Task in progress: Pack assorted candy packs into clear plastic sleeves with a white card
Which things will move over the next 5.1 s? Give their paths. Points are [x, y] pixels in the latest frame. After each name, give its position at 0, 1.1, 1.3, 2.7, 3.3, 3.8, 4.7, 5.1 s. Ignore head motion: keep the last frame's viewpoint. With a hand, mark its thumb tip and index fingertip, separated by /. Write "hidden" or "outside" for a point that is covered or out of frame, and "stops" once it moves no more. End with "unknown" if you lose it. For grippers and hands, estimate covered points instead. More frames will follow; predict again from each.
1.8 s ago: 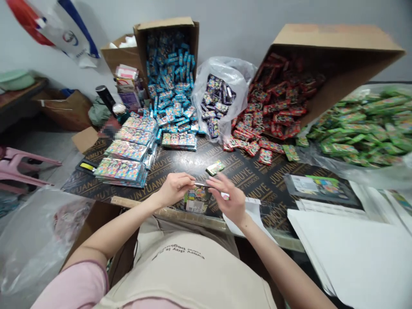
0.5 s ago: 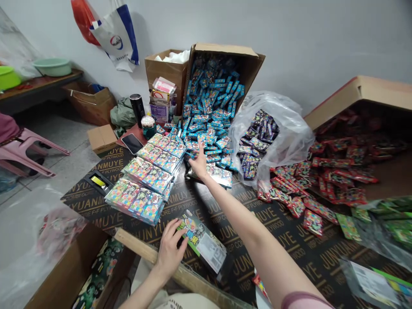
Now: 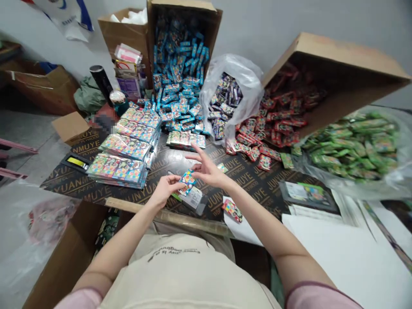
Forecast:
clear plastic sleeve with printed header: [189, 197] [188, 194] [188, 193] [181, 190] [180, 191] [183, 192] stops
blue candy pack: [188, 181] [226, 199] [216, 202] hidden hidden hidden hidden hidden
purple candy pack: hidden hidden hidden hidden [222, 136] [215, 172] [220, 183] [213, 193]
left hand: [185, 182]/[183, 178] [199, 206]/[212, 177] [201, 207]/[211, 175] [195, 196]/[199, 175] [195, 196]/[198, 177] [202, 168]/[206, 173] [203, 195]/[197, 168] [199, 202]/[203, 170]
right hand: [191, 174]/[193, 142] [220, 208]/[238, 189] [215, 213]/[224, 188] [216, 126]/[221, 108] [217, 143]/[229, 120] [211, 176]/[225, 153] [213, 194]/[230, 170] [210, 201]/[218, 176]

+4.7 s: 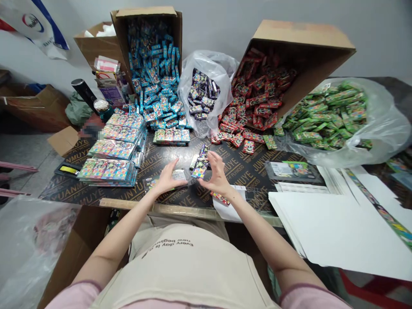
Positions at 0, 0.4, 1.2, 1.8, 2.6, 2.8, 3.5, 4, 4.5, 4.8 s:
clear plastic sleeve with printed header: [167, 180] [170, 180] [176, 178] [164, 184] [161, 185] [163, 185] [166, 182] [160, 185] stops
purple candy pack: [200, 168] [196, 178] hidden hidden hidden hidden hidden hidden hidden hidden
red candy pack: hidden hidden [228, 134] [218, 141] [194, 169] [191, 177] hidden hidden hidden hidden
green candy pack: [194, 161] [194, 161] [194, 161] [194, 161] hidden hidden [196, 163] [183, 168] [177, 186] [186, 180]
left hand: [187, 182]/[180, 159] [186, 190]/[185, 159] [188, 187]/[180, 155] [184, 180]/[180, 163] [182, 186]/[177, 163] [173, 194]/[174, 165] [176, 192]/[176, 164] [183, 176]/[176, 161] [181, 179]/[173, 159] [182, 182]/[176, 160]
right hand: [196, 179]/[204, 154] [195, 187]/[197, 162] [194, 176]/[200, 151] [218, 148]/[231, 126] [190, 182]/[194, 155] [189, 188]/[188, 165] [190, 174]/[190, 152] [181, 179]/[177, 151] [183, 197]/[184, 162] [185, 193]/[186, 161]

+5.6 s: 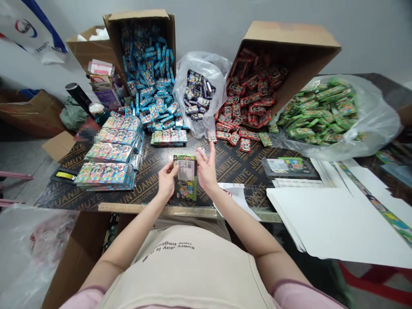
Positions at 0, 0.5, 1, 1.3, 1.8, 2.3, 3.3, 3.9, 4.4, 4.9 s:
clear plastic sleeve with printed header: [185, 179] [192, 185] [198, 187] [200, 188] [200, 187] [195, 189] [168, 172] [190, 179] [193, 189] [193, 191]
left hand: [180, 166]/[177, 161] [185, 167]/[184, 163] [194, 169]/[191, 165] [195, 171]/[194, 172] [194, 172]/[197, 174] [196, 174]/[192, 176] [177, 192]/[193, 176] [194, 169]/[194, 162] [195, 173]/[192, 172] [194, 178]/[197, 177]
right hand: [195, 153]/[211, 141] [200, 162]/[210, 148] [204, 164]/[218, 143] [207, 169]/[220, 148] [210, 159]/[212, 160] [193, 168]/[197, 170] [233, 187]/[232, 185] [234, 177]/[242, 164] [202, 172]/[206, 154] [208, 178]/[204, 169]

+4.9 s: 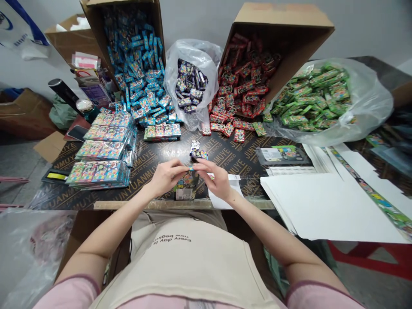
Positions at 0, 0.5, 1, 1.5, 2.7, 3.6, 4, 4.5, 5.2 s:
clear plastic sleeve with printed header: [185, 184] [185, 183] [184, 183] [165, 132] hidden [156, 130] stops
clear plastic sleeve with printed header: [282, 154] [282, 154] [282, 154] [282, 154] [293, 151] [188, 148] [185, 166] [175, 162] [172, 177]
left hand: [186, 172]/[189, 171] [183, 171]/[181, 173] [186, 171]/[182, 170] [172, 141]/[178, 128] unknown
right hand: [200, 170]/[196, 161] [183, 167]/[187, 169] [181, 168]/[185, 164] [208, 151]/[206, 148] [258, 158]/[266, 150] [189, 173]/[187, 168] [197, 150]/[204, 140] [180, 167]/[174, 156] [178, 176]/[182, 169]

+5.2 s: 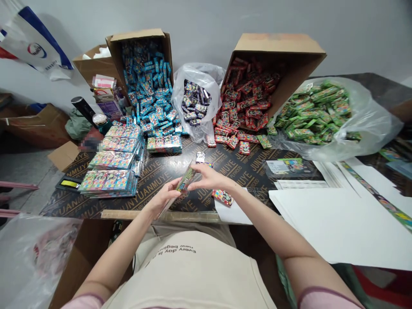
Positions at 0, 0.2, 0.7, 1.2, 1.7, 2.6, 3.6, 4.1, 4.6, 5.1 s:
clear plastic sleeve with printed header: [180, 187] [178, 195] [179, 189] [180, 178] [191, 175] [187, 188] [185, 188] [183, 190] [176, 185] [177, 183]
left hand: [181, 193]/[189, 182] [181, 188]/[189, 184] [179, 184]/[181, 186] [176, 178]/[176, 181] [185, 190]/[185, 185] [178, 167]/[183, 170] [182, 178]/[182, 177] [179, 177]/[178, 178] [157, 185]/[155, 181] [188, 188]/[186, 173]
right hand: [186, 187]/[189, 180] [186, 186]/[181, 170] [182, 175]/[183, 175] [181, 183]/[180, 178] [191, 179]/[191, 170] [200, 168]/[191, 170] [189, 175]/[190, 175] [191, 190]/[192, 171] [176, 160]/[176, 158] [158, 134]/[158, 127]

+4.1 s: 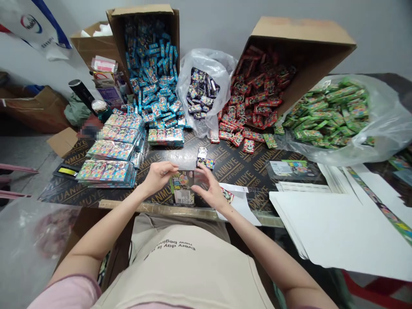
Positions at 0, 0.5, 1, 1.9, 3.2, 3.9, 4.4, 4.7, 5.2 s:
clear plastic sleeve with printed header: [183, 186] [176, 180] [177, 178] [173, 181] [175, 183] [170, 184] [170, 185] [169, 186] [174, 182]
purple candy pack: [206, 163] [206, 163] [206, 163] [206, 163] [206, 163] [199, 164] [196, 180] [199, 182] hidden
blue candy pack: hidden hidden [164, 119] [187, 165] [200, 185] hidden hidden hidden hidden
left hand: [180, 173]/[179, 174] [157, 178]/[155, 175] [188, 183]/[186, 168] [184, 170]/[183, 170] [185, 195]/[190, 166] [192, 177]/[185, 163] [192, 177]/[190, 165] [181, 196]/[185, 169] [183, 190]/[181, 162]
right hand: [192, 187]/[194, 168] [177, 154]/[178, 153] [160, 126]/[161, 118] [183, 173]/[187, 147] [197, 198]/[199, 169] [206, 168]/[203, 161] [196, 189]/[198, 164] [197, 191]/[196, 170] [196, 182]/[198, 162]

